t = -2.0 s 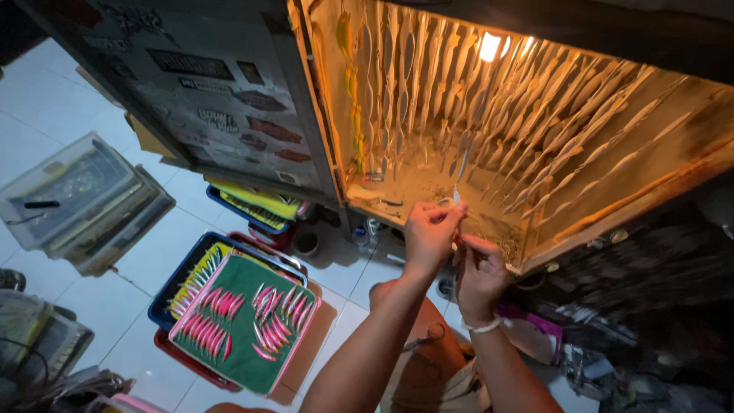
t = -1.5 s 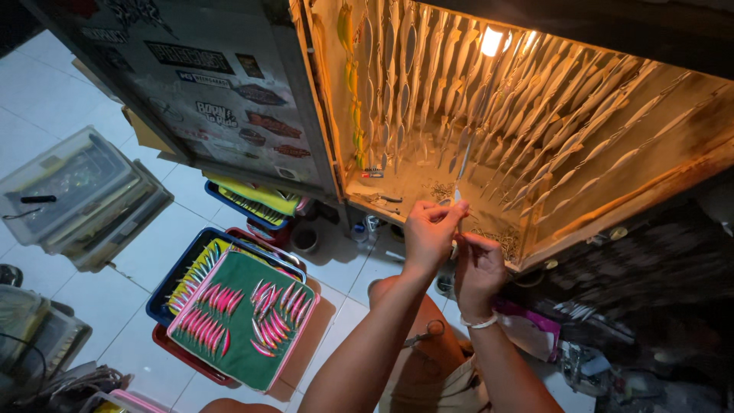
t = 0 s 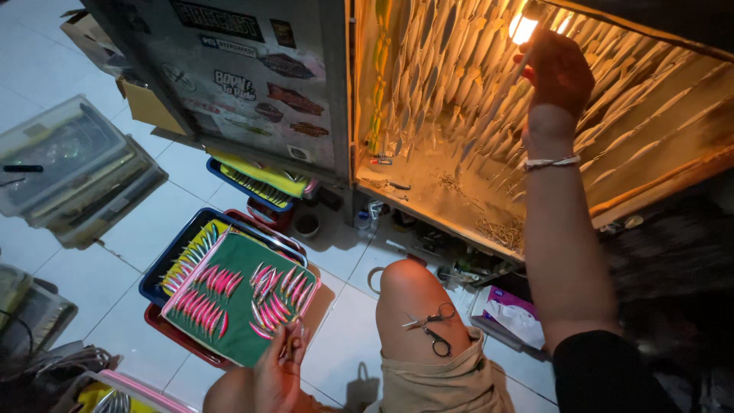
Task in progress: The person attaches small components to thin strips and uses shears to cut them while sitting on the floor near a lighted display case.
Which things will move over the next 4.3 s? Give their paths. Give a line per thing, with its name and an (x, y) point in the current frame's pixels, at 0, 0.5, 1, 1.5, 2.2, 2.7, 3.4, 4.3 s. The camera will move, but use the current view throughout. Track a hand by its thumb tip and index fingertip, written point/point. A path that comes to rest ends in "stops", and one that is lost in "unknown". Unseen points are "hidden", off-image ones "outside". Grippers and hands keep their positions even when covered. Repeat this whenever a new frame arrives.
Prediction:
hanging chain of white lure bodies: (495, 101) (505, 109) (480, 97) hidden hidden hidden hidden hidden
single white lure body: (288, 342) (288, 341) (287, 344) (284, 346) (288, 345) (291, 344) hidden (337, 357)
left hand: (279, 330)/(292, 326) (278, 328)/(292, 325) (277, 328)/(292, 324) (273, 329)/(289, 328) (278, 330)/(293, 326) (283, 330)/(295, 325) (309, 336)/(305, 318) (336, 353)/(352, 343)
right hand: (536, 38)/(539, 35) (551, 37)/(546, 38) (516, 21)/(509, 17) outside/(495, 19) (505, 5)/(493, 14) (428, 93)/(436, 112) (413, 160)/(413, 159) (419, 300)/(416, 294)

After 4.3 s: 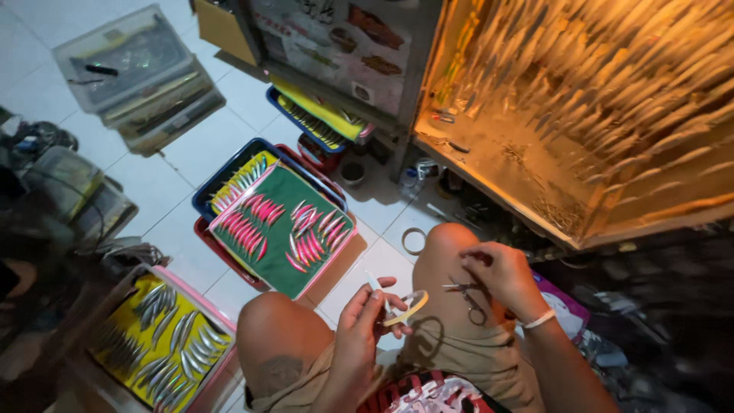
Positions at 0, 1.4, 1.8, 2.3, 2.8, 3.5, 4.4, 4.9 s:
single white lure body: (380, 295) (356, 298) (359, 304) (358, 302) (376, 312) (389, 330) (390, 331) (394, 334)
thin yellow masking tape roll: (406, 309) (405, 295) (410, 298) (400, 289) (405, 294) (407, 302) (409, 301) (414, 298)
left hand: (380, 291)/(396, 285) (377, 300)/(381, 293) (372, 298)/(383, 304) (372, 303)/(382, 307) (382, 323)/(374, 279) (384, 328)/(389, 290) (381, 319)/(393, 293) (385, 328)/(396, 296)
right hand: (465, 262)/(462, 255) (411, 306)/(398, 292) (396, 321)/(396, 298) (395, 308)/(386, 297) (397, 308)/(390, 294) (396, 325)/(386, 309) (400, 326)/(390, 307) (405, 320)/(396, 305)

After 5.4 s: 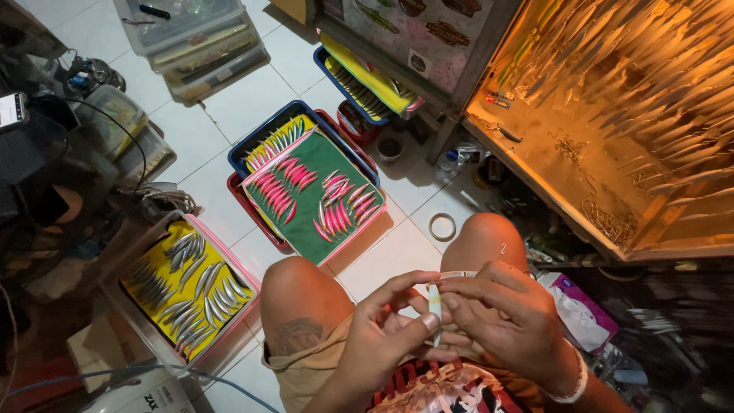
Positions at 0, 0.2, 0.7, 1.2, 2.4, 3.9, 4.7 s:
single white lure body: (435, 312) (431, 301) (427, 288) (432, 294) (431, 294) (431, 295) (426, 282)
thin yellow masking tape roll: (466, 283) (464, 282) (459, 267) (477, 290) (467, 275) (469, 281) (478, 282)
small metal scissors: hidden hidden (518, 281) (510, 296) (446, 327) (517, 332) (547, 312)
left hand: (438, 320)/(437, 277) (434, 310)/(433, 273) (428, 292)/(426, 256) (432, 294)/(430, 253) (429, 300)/(424, 258) (429, 297)/(427, 258) (432, 297)/(421, 251)
right hand: (452, 299)/(444, 285) (448, 293)/(442, 282) (485, 266)/(497, 232) (505, 313)/(517, 305) (438, 365)/(472, 351) (472, 348)/(460, 362) (487, 292)/(506, 266)

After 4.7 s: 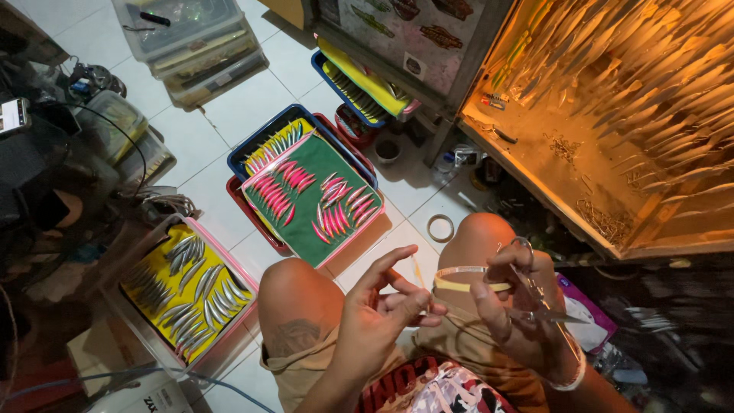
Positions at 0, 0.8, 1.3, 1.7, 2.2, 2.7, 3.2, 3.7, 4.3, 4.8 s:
single white lure body: (420, 279) (426, 289) (427, 288) (427, 290) (429, 293) (432, 297) (433, 301) (434, 302) (432, 295) (425, 286)
small metal scissors: (539, 307) (524, 314) (522, 314) (521, 314) (519, 314) (522, 319) (524, 326) (528, 327) (475, 314) (474, 315)
left hand: (426, 294)/(415, 249) (425, 300)/(426, 255) (425, 297)/(426, 254) (423, 295)/(426, 254) (424, 292)/(428, 257) (424, 296)/(430, 261) (431, 315)/(432, 265) (434, 316)/(434, 268) (434, 313)/(434, 263) (434, 305)/(425, 256)
right hand: (480, 289)/(499, 263) (471, 293)/(485, 267) (468, 293)/(484, 267) (468, 291)/(483, 267) (466, 294)/(484, 268) (467, 295)/(487, 265) (468, 300)/(491, 275) (469, 307)/(495, 277) (443, 302)/(440, 280) (444, 303)/(445, 285)

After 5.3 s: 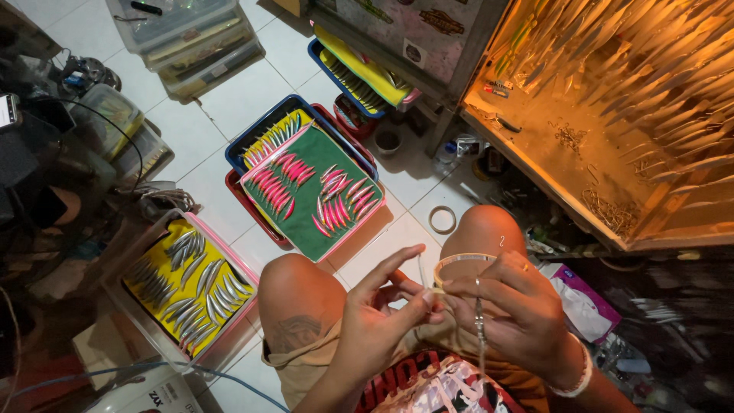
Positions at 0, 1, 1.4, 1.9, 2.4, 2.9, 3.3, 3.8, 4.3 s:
single white lure body: (423, 281) (432, 293) (433, 293) (433, 294) stops
small metal scissors: (479, 321) (481, 319) (481, 318) (484, 320) (484, 320) (488, 321) (494, 309) stops
left hand: (432, 297)/(421, 248) (427, 300)/(430, 255) (426, 299)/(430, 256) (427, 302)/(429, 255) (427, 298)/(431, 259) (426, 303)/(435, 265) (432, 306)/(434, 262) (434, 308)/(435, 266) (437, 311)/(435, 265)

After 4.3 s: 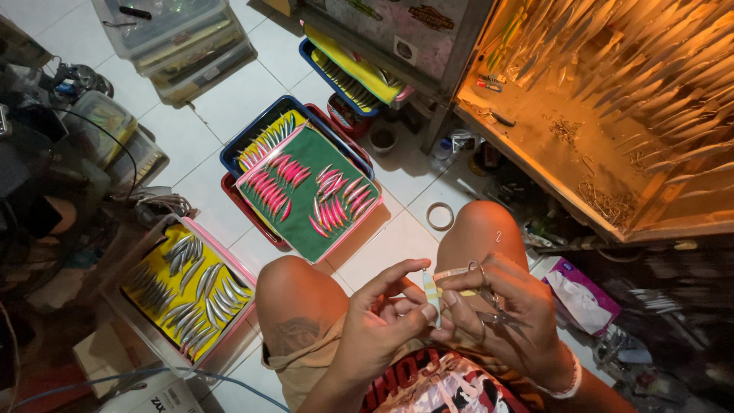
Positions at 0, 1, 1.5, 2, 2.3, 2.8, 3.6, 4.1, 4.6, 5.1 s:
single white lure body: (431, 297) (418, 278) (424, 279) (419, 274) (415, 272) (412, 271) (406, 267) (419, 276) (421, 280) (422, 283)
thin yellow masking tape roll: (463, 282) (447, 258) (453, 258) (445, 252) (445, 257) (440, 252) (459, 262) (456, 271) stops
small metal scissors: (493, 309) (483, 296) (445, 312) (460, 299) (467, 309) (448, 339) (504, 298) (482, 312) (478, 307) (466, 316)
left hand: (432, 310)/(429, 263) (417, 286)/(403, 241) (428, 293)/(415, 247) (420, 285)/(406, 242) (414, 283)/(399, 238) (415, 282)/(398, 238) (409, 281)/(391, 234) (429, 299)/(410, 242) (421, 294)/(415, 248) (428, 305)/(418, 250)
right hand: (449, 294)/(444, 287) (456, 302)/(480, 295) (420, 342)/(465, 328) (468, 328)/(466, 344) (485, 335)/(460, 350) (414, 370)/(434, 321) (463, 274)/(484, 249) (448, 289)/(472, 264) (449, 290)/(466, 263) (436, 307)/(434, 285)

